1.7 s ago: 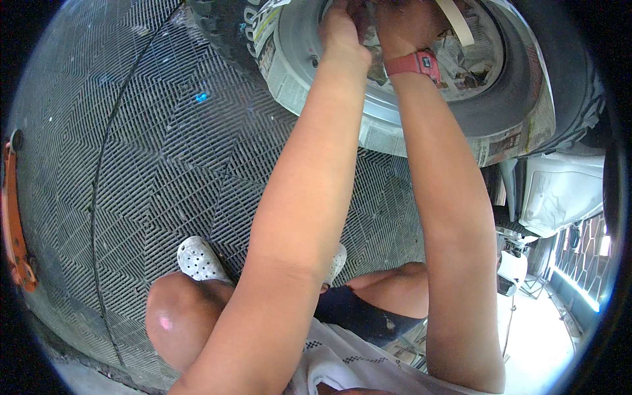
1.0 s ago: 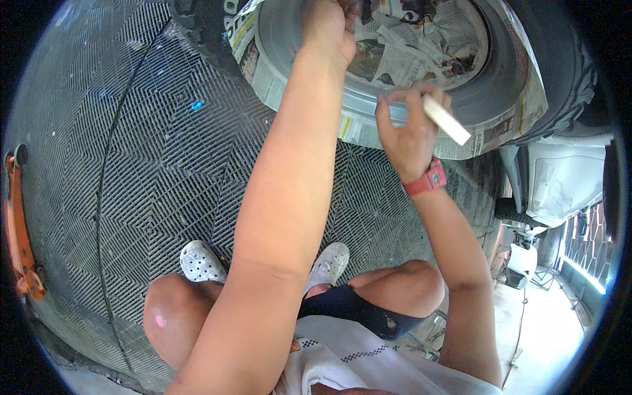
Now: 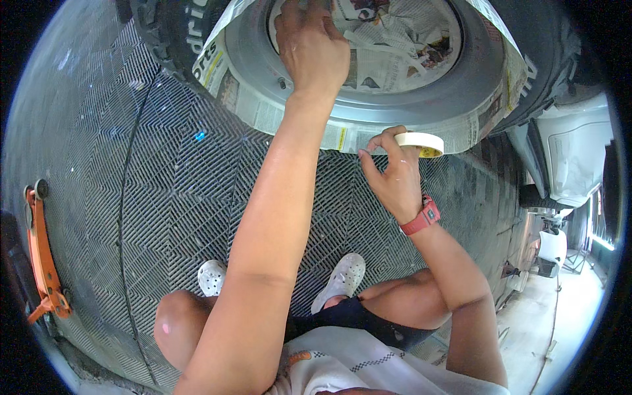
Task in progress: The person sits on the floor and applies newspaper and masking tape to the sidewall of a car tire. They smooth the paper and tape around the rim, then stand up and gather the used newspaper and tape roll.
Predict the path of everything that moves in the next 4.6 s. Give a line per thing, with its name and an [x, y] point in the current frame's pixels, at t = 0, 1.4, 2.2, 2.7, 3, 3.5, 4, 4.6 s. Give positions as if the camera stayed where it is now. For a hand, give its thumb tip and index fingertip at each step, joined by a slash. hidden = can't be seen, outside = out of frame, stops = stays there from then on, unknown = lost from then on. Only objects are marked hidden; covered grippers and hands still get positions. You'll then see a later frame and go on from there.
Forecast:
masking tape roll with yellow core: [419, 145] [419, 90] [428, 85] [431, 87] [434, 95] [353, 180] [359, 148] [366, 143]
left hand: [321, 16]/outside [415, 69]/[408, 55] [432, 16]/[426, 9] [422, 4]/outside [432, 25]/[424, 15] [409, 63]/[427, 53] [411, 74]/[410, 59] [387, 112]/[379, 97]
right hand: [367, 154]/[375, 149] [419, 77]/[412, 78] [431, 36]/[432, 39] [450, 37]/[450, 41] [429, 56]/[427, 63] [330, 178]/[330, 171] [355, 156]/[362, 137] [360, 154]/[368, 133]

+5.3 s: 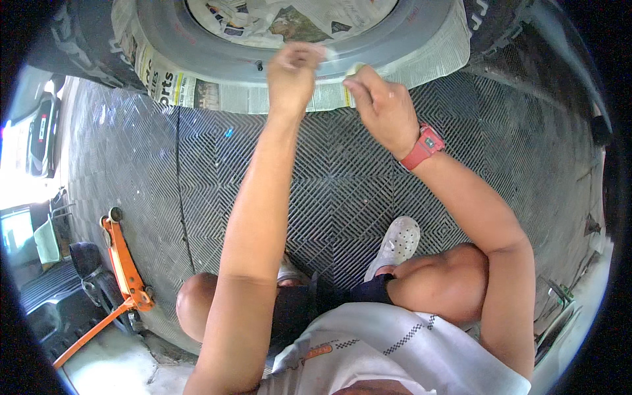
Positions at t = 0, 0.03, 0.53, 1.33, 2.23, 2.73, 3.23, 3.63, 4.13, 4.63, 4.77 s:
left hand: [320, 50]/[315, 51] [311, 41]/[306, 43] outside outside [381, 11]/outside [341, 50]/[338, 42] [332, 27]/[340, 20] [354, 19]/[361, 9] [341, 46]/[338, 42] [334, 37]/[334, 29] [337, 35]/[342, 29]
right hand: [346, 91]/[351, 92] [344, 95]/[350, 95] [330, 116]/[336, 114] [328, 122]/[333, 119] [330, 134]/[336, 133] [331, 136]/[336, 133] [334, 135]/[338, 134] [339, 139]/[338, 134] [347, 139]/[349, 134] stops

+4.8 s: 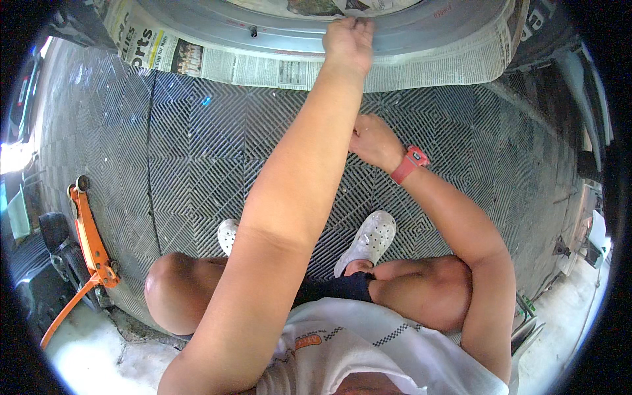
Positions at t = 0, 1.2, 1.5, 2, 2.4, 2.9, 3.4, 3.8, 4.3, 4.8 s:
left hand: [345, 15]/[351, 10] [279, 13]/[283, 8] [281, 15]/[278, 5] [267, 10]/outside [259, 6]/outside [260, 3]/outside [254, 1]/outside outside outside outside
right hand: [338, 129]/[340, 123] [344, 133]/[350, 133] [343, 132]/[349, 134] [347, 131]/[351, 134] [346, 132]/[351, 136] [347, 135]/[352, 137] [347, 132]/[351, 134] stops

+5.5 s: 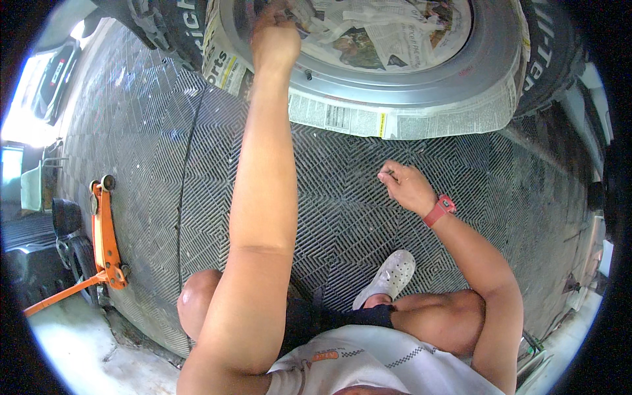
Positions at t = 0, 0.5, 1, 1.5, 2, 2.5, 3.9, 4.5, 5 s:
left hand: [277, 11]/outside outside outside [428, 21]/outside [464, 1]/outside [365, 73]/[366, 67] [355, 76]/[352, 68] [317, 54]/[326, 53] [350, 71]/[357, 68]
right hand: [381, 177]/[385, 177] [377, 177]/[382, 178] [376, 176]/[381, 175] [374, 174]/[378, 174] [369, 172]/[373, 171] [361, 167]/[365, 165] [385, 176]/[386, 175] [380, 182]/[384, 180] [379, 192]/[382, 191]

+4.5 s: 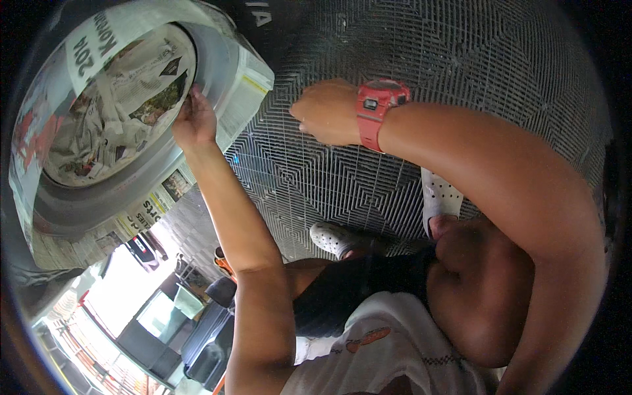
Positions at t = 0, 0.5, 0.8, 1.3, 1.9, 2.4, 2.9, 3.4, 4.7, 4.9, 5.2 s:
left hand: [178, 102]/[184, 87] [200, 79]/[202, 66] [183, 106]/[184, 97] [147, 137]/[136, 149] [106, 162]/[91, 179] [76, 160]/[59, 170] [68, 123]/[43, 126] [88, 174]/[73, 176] [175, 114]/[171, 109] [173, 114]/[167, 107] [165, 123]/[159, 114]
right hand: [310, 129]/[317, 118] [322, 136]/[330, 126] [325, 128]/[333, 121] [328, 143]/[336, 136] [328, 150]/[337, 141] [328, 149]/[334, 139] [327, 150]/[333, 138] [326, 146]/[334, 137] stops

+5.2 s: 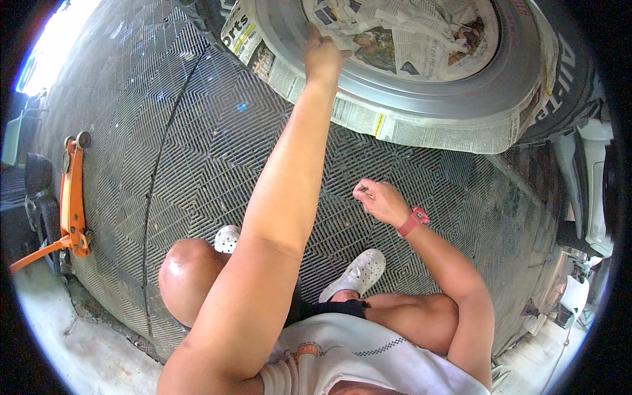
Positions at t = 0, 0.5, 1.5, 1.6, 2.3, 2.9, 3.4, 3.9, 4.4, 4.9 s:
masking tape roll with yellow core: hidden hidden hidden hidden [402, 211] outside outside outside outside outside
left hand: [326, 38]/[323, 25] [317, 32]/[311, 19] [306, 18]/[305, 0] [307, 16]/[303, 1] [381, 176]/[373, 162] [413, 347]/[396, 329] [483, 369]/[478, 357] outside outside outside
right hand: [356, 194]/[359, 195] [357, 193]/[360, 195] [360, 190]/[362, 192] [359, 190]/[361, 191] [382, 216]/[379, 217] outside outside outside outside outside

